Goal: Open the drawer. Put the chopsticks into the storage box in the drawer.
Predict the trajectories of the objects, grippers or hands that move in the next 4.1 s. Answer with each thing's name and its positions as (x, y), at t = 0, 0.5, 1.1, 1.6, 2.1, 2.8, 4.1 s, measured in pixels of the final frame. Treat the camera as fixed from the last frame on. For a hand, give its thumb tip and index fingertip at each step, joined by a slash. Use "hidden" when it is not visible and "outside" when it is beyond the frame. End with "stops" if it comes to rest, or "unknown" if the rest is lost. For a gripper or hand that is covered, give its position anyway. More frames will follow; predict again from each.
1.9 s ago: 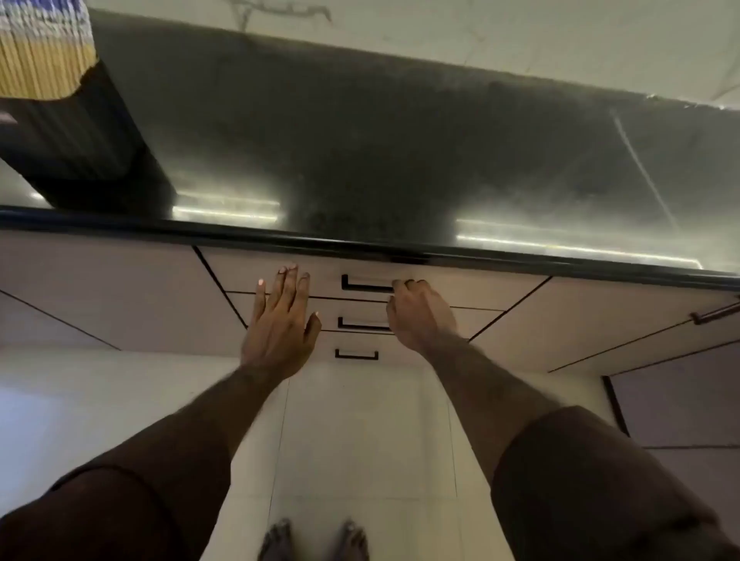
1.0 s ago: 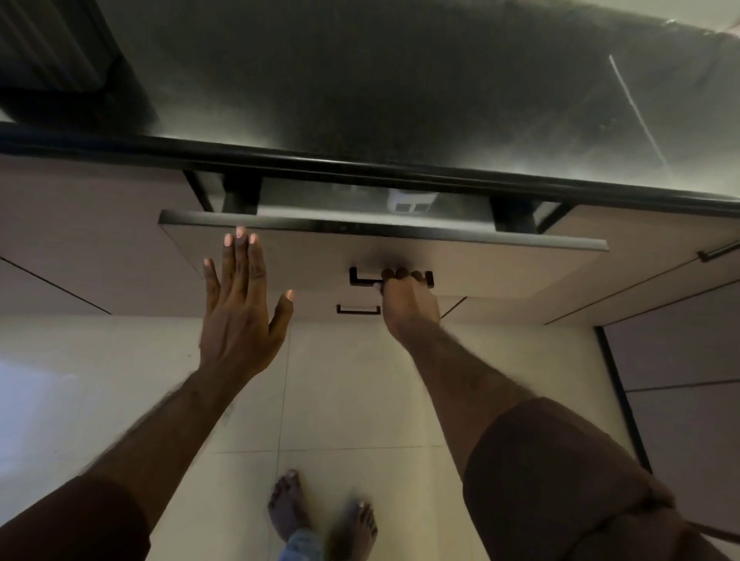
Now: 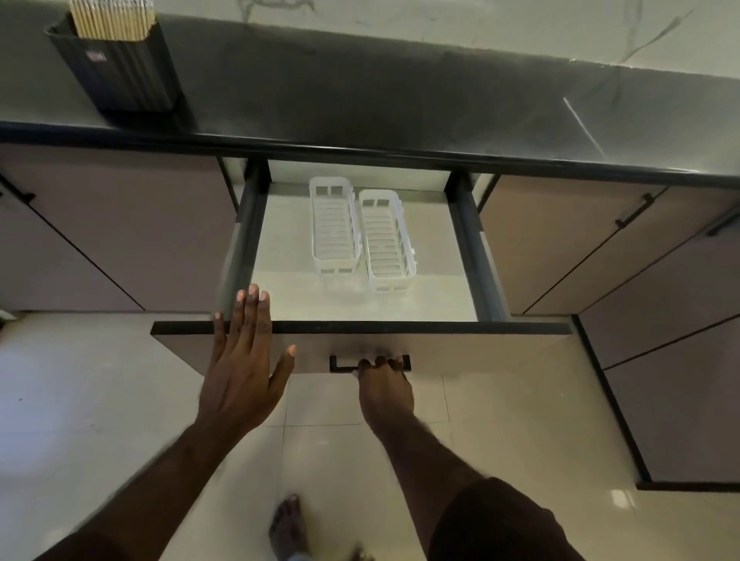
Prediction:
kitchen drawer with black handle: (363, 278) (389, 261) stops
bunch of blue-patterned wooden chopsticks: hidden hidden hidden hidden (56, 1) (87, 26) (112, 12)
left hand: (293, 346)/(260, 295) (275, 283)/(231, 211) outside outside outside outside outside
right hand: (356, 387)/(361, 366) (320, 290)/(327, 292) outside outside outside outside (83, 26)/(83, 23)

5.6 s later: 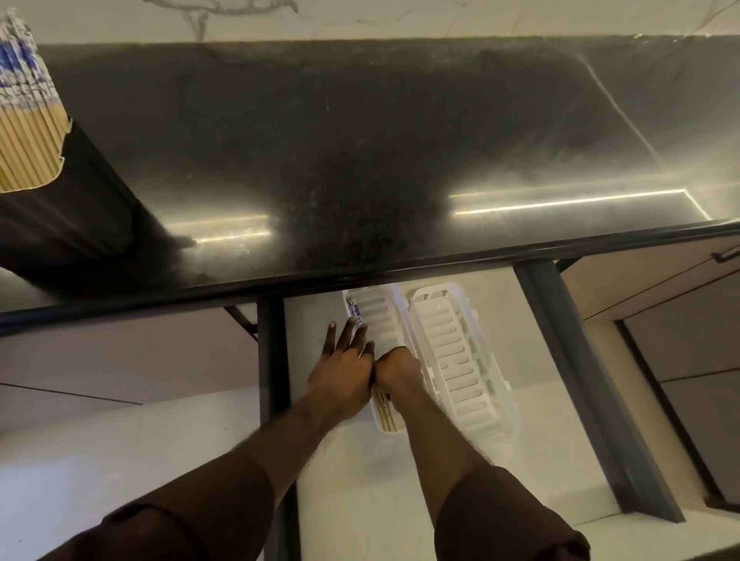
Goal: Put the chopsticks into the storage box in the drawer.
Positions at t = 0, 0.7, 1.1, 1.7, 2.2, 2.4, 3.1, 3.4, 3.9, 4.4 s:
left hand: (374, 370)/(375, 335) (388, 382)/(386, 360) (377, 336)/(383, 303) outside outside outside outside outside unknown
right hand: (375, 359)/(378, 368) (385, 376)/(378, 364) (400, 334)/(399, 317) (9, 149)/outside outside outside outside outside outside (21, 253)/(18, 236)

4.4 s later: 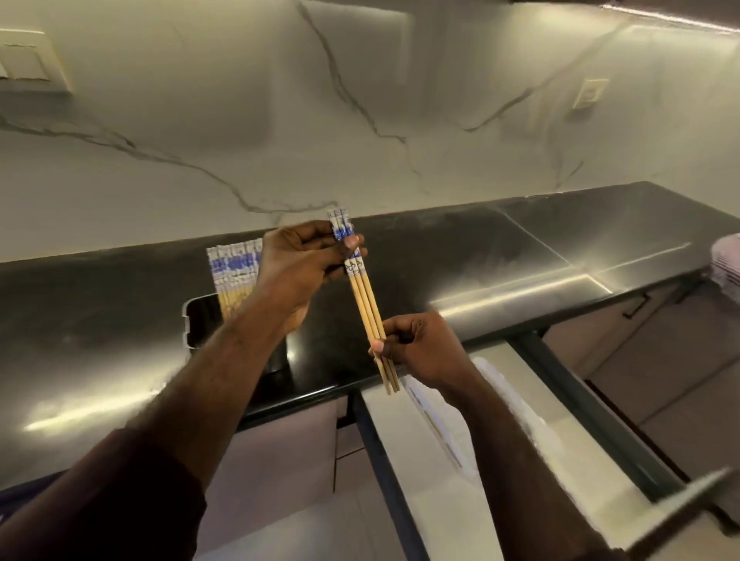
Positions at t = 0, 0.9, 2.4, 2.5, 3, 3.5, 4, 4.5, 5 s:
bunch of blue-patterned wooden chopsticks: (364, 301) (461, 404) (446, 430) (447, 429) (445, 430) (445, 431) (447, 424) stops
left hand: (356, 243)/(352, 228) (469, 379)/(461, 369) (458, 424)/(444, 392) (457, 425)/(445, 391) (456, 419)/(448, 391) (449, 418)/(442, 406) (462, 363)/(461, 344) (338, 294)/(338, 264) (182, 273)/(182, 244)
right hand: (374, 343)/(370, 337) (474, 427)/(473, 431) (462, 434)/(461, 429) (464, 433)/(462, 430) (462, 438)/(460, 425) (469, 434)/(462, 423) (477, 360)/(480, 351) (369, 285)/(367, 274) (205, 273)/(210, 257)

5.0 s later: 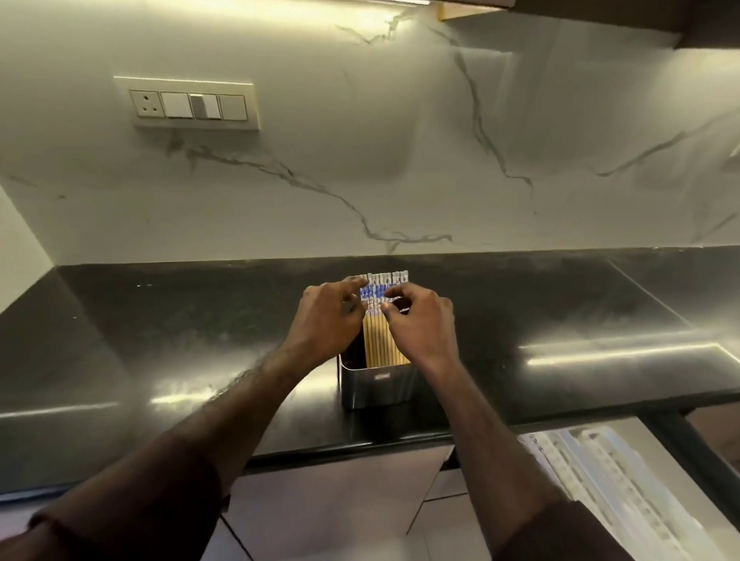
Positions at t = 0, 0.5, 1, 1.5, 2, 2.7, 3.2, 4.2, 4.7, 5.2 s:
bunch of blue-patterned wooden chopsticks: (368, 325) (368, 325) (367, 323) (358, 309) (380, 298) (692, 431) (730, 504) (590, 493) (584, 491) (579, 492)
left hand: (364, 301)/(363, 274) (360, 287)/(353, 258) (366, 287)/(361, 272) (363, 269)/(359, 249) (364, 225)/(359, 192) (655, 346)/(643, 316) (687, 427)/(673, 403) (586, 494)/(570, 461) (582, 496)/(568, 454) (572, 502)/(570, 460)
right hand: (381, 303)/(384, 288) (367, 306)/(371, 292) (365, 307)/(371, 292) (358, 302)/(363, 289) (390, 329)/(387, 318) (678, 452)/(674, 449) (737, 524)/(734, 531) (591, 486)/(600, 485) (595, 488)/(595, 488) (587, 499)/(582, 496)

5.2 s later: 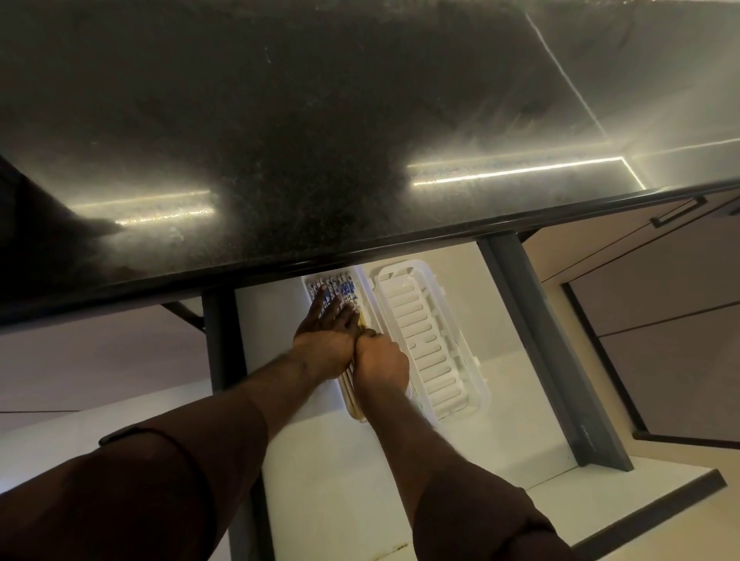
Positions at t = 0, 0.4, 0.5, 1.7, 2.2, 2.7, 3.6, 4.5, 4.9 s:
left hand: (345, 354)/(359, 305) (346, 355)/(360, 307) (344, 354)/(358, 307) (385, 368)/(378, 301) unknown
right hand: (362, 350)/(364, 344) (357, 356)/(362, 341) (356, 357)/(361, 343) (420, 385)/(443, 332) unknown

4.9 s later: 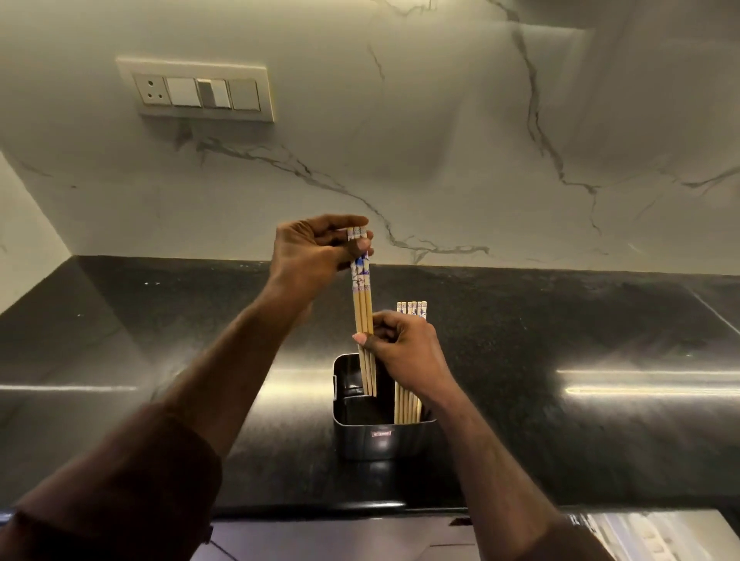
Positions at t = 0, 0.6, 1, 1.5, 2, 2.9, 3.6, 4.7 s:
bunch of blue-patterned wooden chopsticks: (363, 311) (369, 397) outside outside outside outside outside outside
left hand: (365, 245)/(365, 222) (349, 279)/(344, 237) (680, 485)/(673, 422) outside outside outside outside outside
right hand: (359, 337)/(359, 321) (385, 454)/(385, 424) outside outside outside outside outside outside

